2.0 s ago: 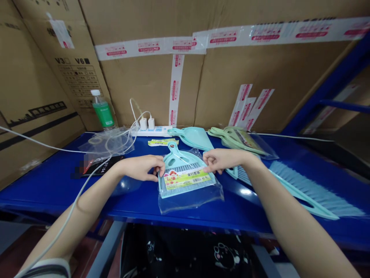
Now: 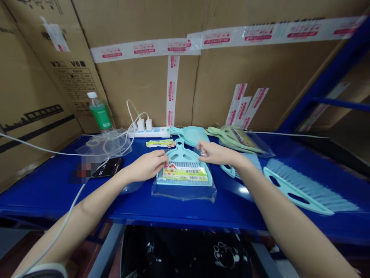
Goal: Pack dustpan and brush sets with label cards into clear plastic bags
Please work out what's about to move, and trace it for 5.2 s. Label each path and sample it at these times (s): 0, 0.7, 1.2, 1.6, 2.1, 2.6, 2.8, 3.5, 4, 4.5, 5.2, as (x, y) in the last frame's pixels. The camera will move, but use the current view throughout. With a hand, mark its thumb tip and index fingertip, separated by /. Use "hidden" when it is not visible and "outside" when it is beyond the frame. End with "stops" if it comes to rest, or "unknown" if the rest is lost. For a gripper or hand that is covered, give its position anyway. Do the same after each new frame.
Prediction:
left hand: (165, 164)/(166, 169) (166, 180)/(167, 184) (172, 179)/(172, 181) (171, 178)/(172, 182) (162, 183)/(168, 187) (169, 192)/(167, 188) (170, 206)/(168, 190) (163, 192)/(170, 189) (163, 191)/(171, 188) (163, 189)/(167, 190) (166, 183)/(166, 189)
right hand: (200, 159)/(197, 153) (192, 188)/(194, 174) (190, 187)/(194, 173) (190, 189)/(193, 173) (192, 190)/(193, 174) (193, 191)/(193, 175) (193, 191)/(193, 174) (197, 190)/(192, 176) (201, 189)/(196, 173) (205, 191)/(195, 174) (205, 191)/(195, 173)

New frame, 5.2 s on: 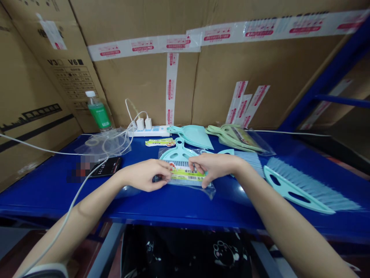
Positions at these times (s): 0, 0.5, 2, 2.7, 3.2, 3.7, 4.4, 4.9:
left hand: (165, 182)/(165, 188) (163, 179)/(163, 184) (165, 175)/(164, 180) stops
right hand: (204, 191)/(195, 172) (204, 190)/(195, 172) (200, 186)/(194, 174) (193, 183)/(193, 174) (199, 185)/(194, 173) (200, 187)/(194, 173) (194, 189)/(192, 173) (197, 182)/(194, 175)

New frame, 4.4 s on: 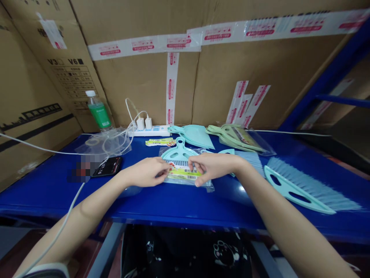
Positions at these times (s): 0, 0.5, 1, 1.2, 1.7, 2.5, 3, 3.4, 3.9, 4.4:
left hand: (165, 175)/(163, 180) (165, 175)/(163, 179) (165, 175)/(164, 180) (165, 175)/(164, 180) (162, 175)/(164, 179) (158, 170)/(168, 173) (160, 173)/(178, 172) (164, 172)/(183, 172) (164, 173)/(183, 172) (161, 171)/(173, 176)
right hand: (194, 189)/(192, 173) (197, 182)/(194, 175) (203, 186)/(196, 178) (202, 185)/(196, 176) (200, 179)/(197, 174) (206, 171)/(209, 172) (207, 173)/(205, 171) (189, 169)/(194, 168) (182, 174)/(188, 168) (190, 172)/(193, 167)

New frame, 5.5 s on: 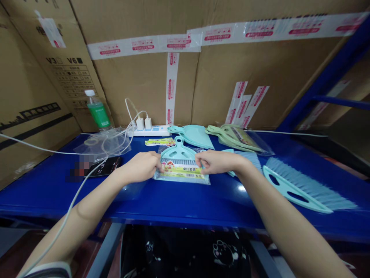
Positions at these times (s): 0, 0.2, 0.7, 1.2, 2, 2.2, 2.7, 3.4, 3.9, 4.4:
left hand: (151, 167)/(163, 174) (150, 166)/(160, 175) (152, 167)/(157, 175) (162, 168)/(158, 174) stops

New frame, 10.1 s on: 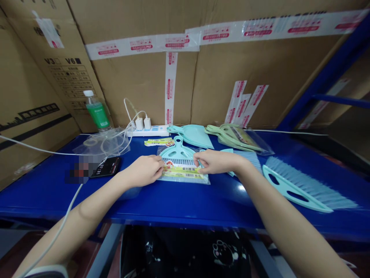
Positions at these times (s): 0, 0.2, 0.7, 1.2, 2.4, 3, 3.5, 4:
light blue dustpan and brush set with label in clear bag: (181, 164) (181, 164) (181, 162) (180, 164) (179, 161) (172, 151) (176, 148) (180, 156)
left hand: (163, 169)/(159, 173) (163, 169)/(159, 173) (164, 170)/(166, 172) (156, 171)/(160, 175) (157, 167)/(156, 165) (160, 170)/(164, 164) stops
right hand: (202, 172)/(198, 170) (204, 172)/(198, 171) (183, 177)/(172, 170) (199, 177)/(191, 176) (191, 155)/(189, 137) (183, 145)/(179, 141) (184, 149)/(181, 140) (184, 148)/(180, 144)

